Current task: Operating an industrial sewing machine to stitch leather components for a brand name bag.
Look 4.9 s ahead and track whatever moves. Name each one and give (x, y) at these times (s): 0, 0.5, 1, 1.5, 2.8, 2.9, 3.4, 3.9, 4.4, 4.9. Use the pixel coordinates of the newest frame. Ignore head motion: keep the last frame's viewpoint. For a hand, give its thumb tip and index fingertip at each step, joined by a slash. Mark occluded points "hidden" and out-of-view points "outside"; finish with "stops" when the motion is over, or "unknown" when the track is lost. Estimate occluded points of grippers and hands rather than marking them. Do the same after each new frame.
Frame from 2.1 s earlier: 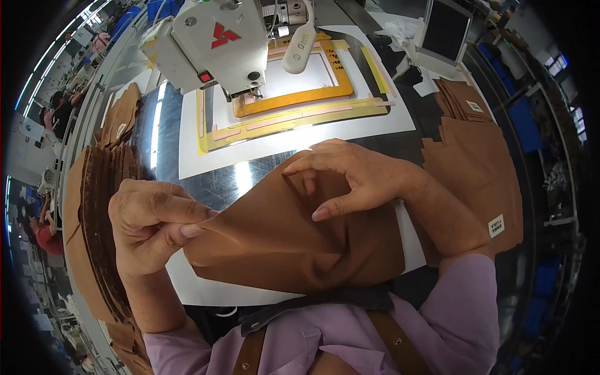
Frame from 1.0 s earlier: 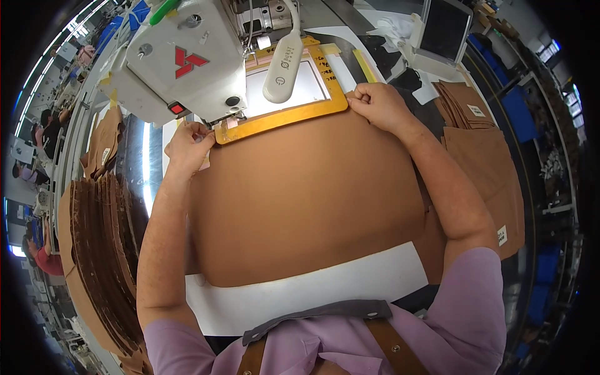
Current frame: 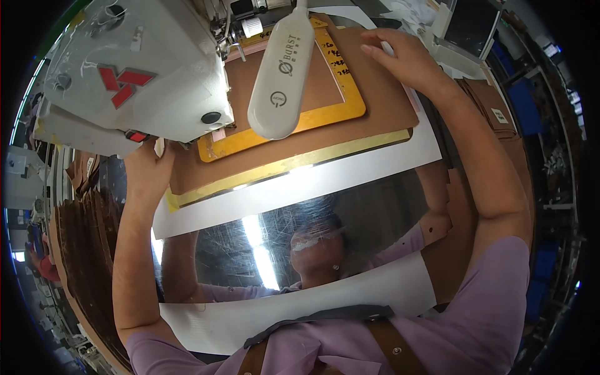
large brown leather panel: (309, 98) (271, 93) (281, 99) (268, 99) (290, 93) (291, 94) (278, 90) (269, 94) stops
small brown piece with BIMBA Y LOLA label: (492, 109) (492, 109) (492, 109) (492, 109) (492, 109) (492, 109) (492, 109) (492, 109) (478, 101) (484, 102)
left hand: (171, 133)/(162, 119) (178, 153)/(169, 138) (203, 214)/(180, 176) (195, 220)/(178, 185) (191, 218)/(176, 187) (192, 217)/(178, 186) (184, 220)/(180, 204) (184, 214)/(181, 205) (181, 214)/(180, 208) (184, 211)/(184, 206)
right hand: (356, 48)/(357, 35) (359, 73)/(363, 48) (392, 130)/(386, 93) (392, 149)/(391, 106) (392, 154)/(405, 111) (395, 153)/(407, 112) (408, 133)/(415, 105) (449, 90)/(453, 87) (469, 109)/(476, 107) (480, 103)/(481, 110)

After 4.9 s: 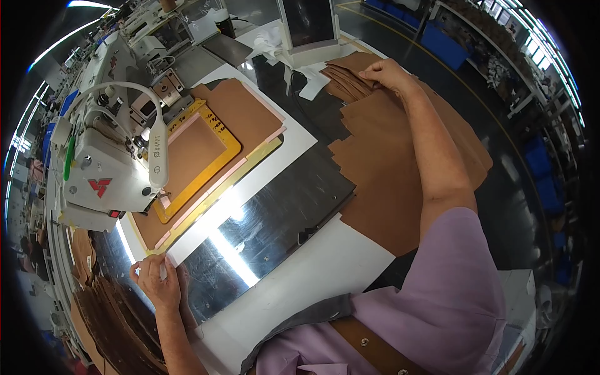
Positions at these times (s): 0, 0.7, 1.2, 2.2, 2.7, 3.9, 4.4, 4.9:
small brown piece with BIMBA Y LOLA label: (361, 69) (250, 221) (246, 222) (213, 157) (202, 153) (190, 167) (192, 132) (183, 185)
left hand: (165, 260)/(163, 256) (211, 210)/(212, 205) (197, 222)/(197, 220) (146, 185)/(144, 181) (147, 180)/(144, 176) (158, 162)/(154, 148) (150, 196)/(144, 180) (192, 212)/(176, 197)
right hand: (359, 73)/(365, 77) (215, 211)/(211, 198) (216, 203)/(219, 197) (195, 132)/(197, 127) (205, 116)/(209, 111) (175, 155)/(174, 147) (170, 178)/(160, 161) (170, 179)/(163, 154)

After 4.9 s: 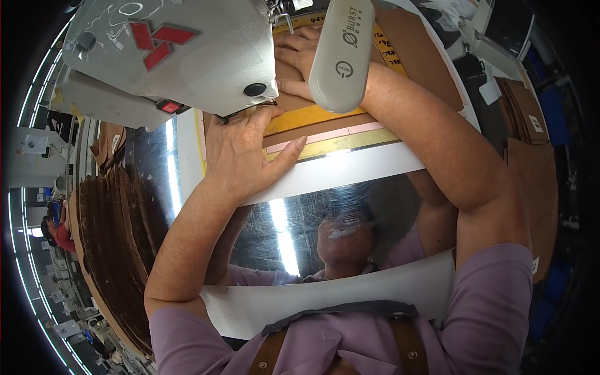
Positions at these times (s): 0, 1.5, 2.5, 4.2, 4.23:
large brown leather panel: (422, 70) (342, 119) (346, 146) (441, 104) (441, 103)
small brown piece with BIMBA Y LOLA label: (292, 97) (297, 99) (318, 110) (336, 144) (337, 143)
left hand: (296, 142)/(280, 110) (326, 142)/(297, 105) (315, 172)/(288, 131) (324, 182)/(308, 126) (324, 182)/(310, 126)
right hand: (279, 81)/(279, 47) (289, 83)/(283, 60) (299, 78)/(286, 63) (356, 150)/(359, 104) (355, 151)/(359, 104)

